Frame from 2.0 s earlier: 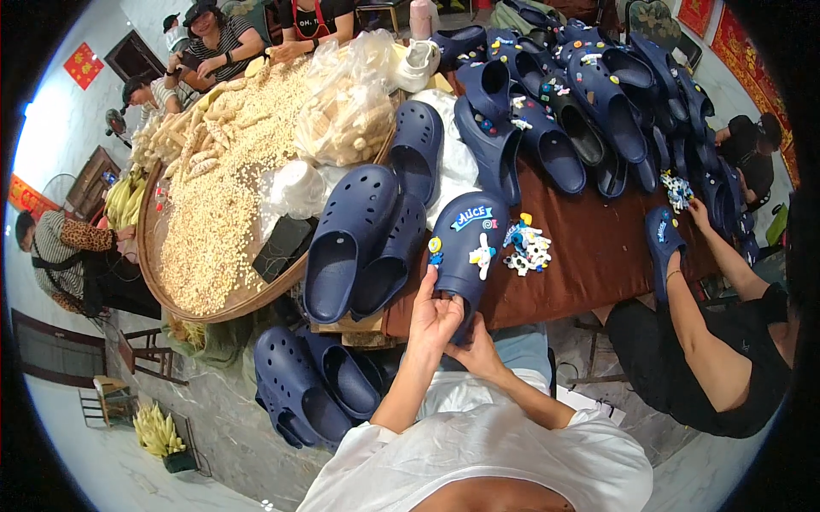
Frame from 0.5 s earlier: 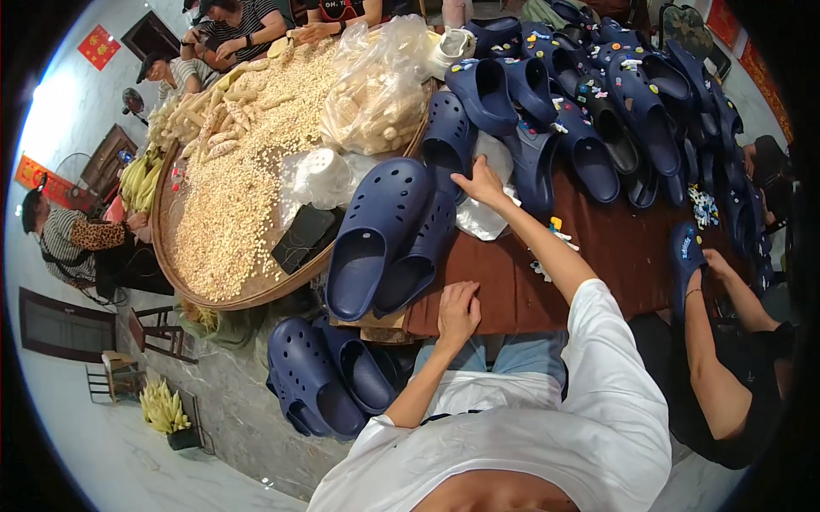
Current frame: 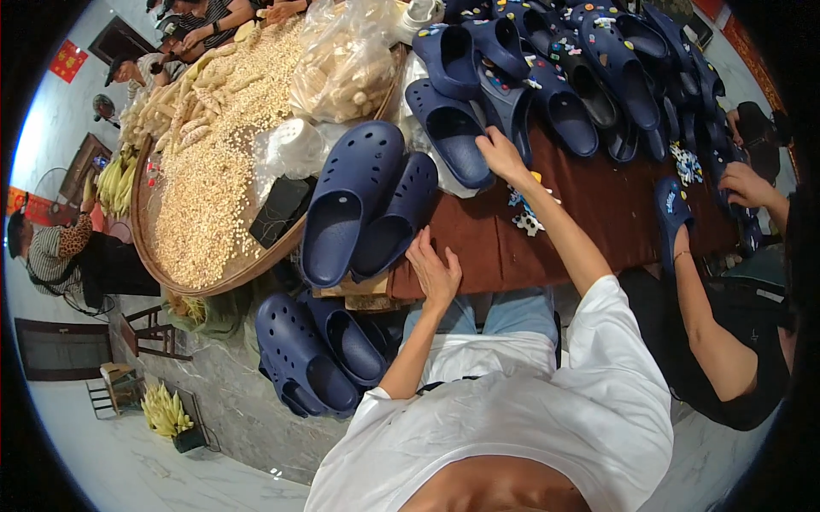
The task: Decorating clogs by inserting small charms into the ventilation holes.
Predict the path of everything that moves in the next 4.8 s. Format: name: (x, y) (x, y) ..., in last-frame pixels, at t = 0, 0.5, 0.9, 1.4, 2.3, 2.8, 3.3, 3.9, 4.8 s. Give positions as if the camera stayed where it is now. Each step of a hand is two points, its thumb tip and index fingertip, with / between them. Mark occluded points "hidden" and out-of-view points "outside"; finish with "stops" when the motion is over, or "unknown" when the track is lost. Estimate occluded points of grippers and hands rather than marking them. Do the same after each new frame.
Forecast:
navy clog with ventilation holes: (450, 131) (481, 247) (477, 251) (477, 251) (479, 246) (465, 254) (462, 277) stops
left hand: (448, 248)/(428, 226) (442, 249)/(431, 227) (438, 249)/(429, 231) (438, 250)/(432, 233) (487, 229)/(492, 227) (467, 243)/(472, 230) (470, 273)/(476, 262) (476, 283)/(477, 267) (473, 290)/(478, 271)
right hand: (481, 137)/(486, 133) (499, 277)/(508, 264) (532, 231)/(537, 222) (522, 218)/(529, 203) (513, 182)/(512, 173) (500, 211)/(497, 204) (489, 246)/(488, 240) (489, 251)/(491, 232) (483, 258)/(486, 231)

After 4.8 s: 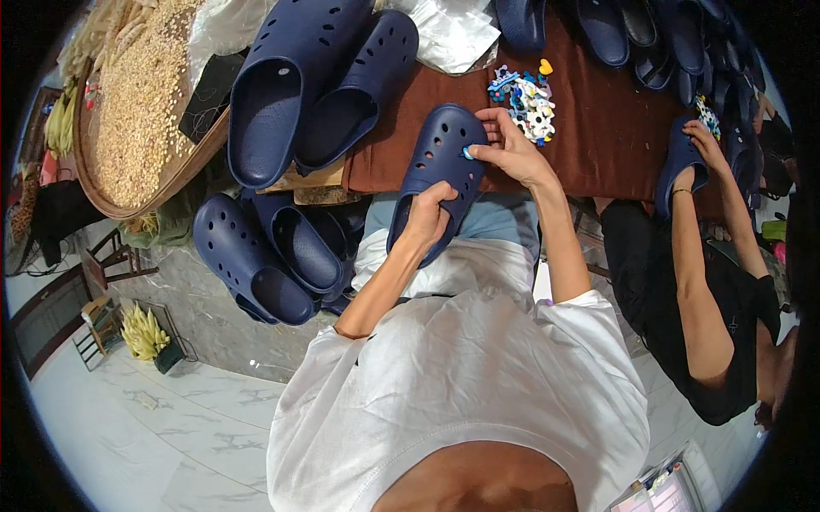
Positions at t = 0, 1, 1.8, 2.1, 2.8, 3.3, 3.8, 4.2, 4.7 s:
navy clog with ventilation holes: (438, 179) (438, 175) (441, 177) (438, 177) (429, 175) (427, 180) (411, 183) stops
round blue charm: (468, 152) (471, 147) (472, 149) (470, 148) (475, 158) (479, 165) (470, 189) (466, 190) (464, 176)
blue Alice banner charm: hidden hidden hidden (478, 101) (454, 134) (460, 137) (468, 158) (460, 155) (455, 145)
left hand: (451, 190)/(458, 166) (450, 185)/(456, 167) (450, 184)/(449, 170) (452, 185)/(450, 168) (454, 185)/(455, 157) (452, 198)/(454, 163) (437, 212)/(445, 171) (432, 207)/(444, 170) (430, 167)/(431, 162)
right hand: (467, 151)/(473, 118) (470, 155)/(482, 140) (505, 88)/(500, 78) (492, 104)/(487, 93) (469, 139)/(463, 126) (466, 138)/(468, 111) (467, 163)/(462, 127) (460, 161)/(460, 131) (495, 121)/(493, 113)

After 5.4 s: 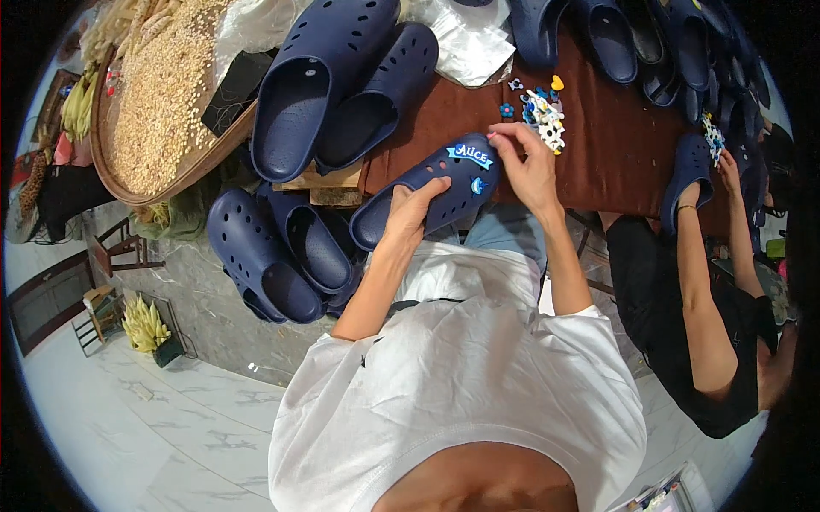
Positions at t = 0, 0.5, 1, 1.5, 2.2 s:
small pink flower charm: (491, 136) (450, 164) stops
right hand: (496, 139)/(496, 133) (456, 168)/(458, 159) (459, 168)/(464, 165) (461, 179)/(463, 172) (467, 186)/(463, 173)

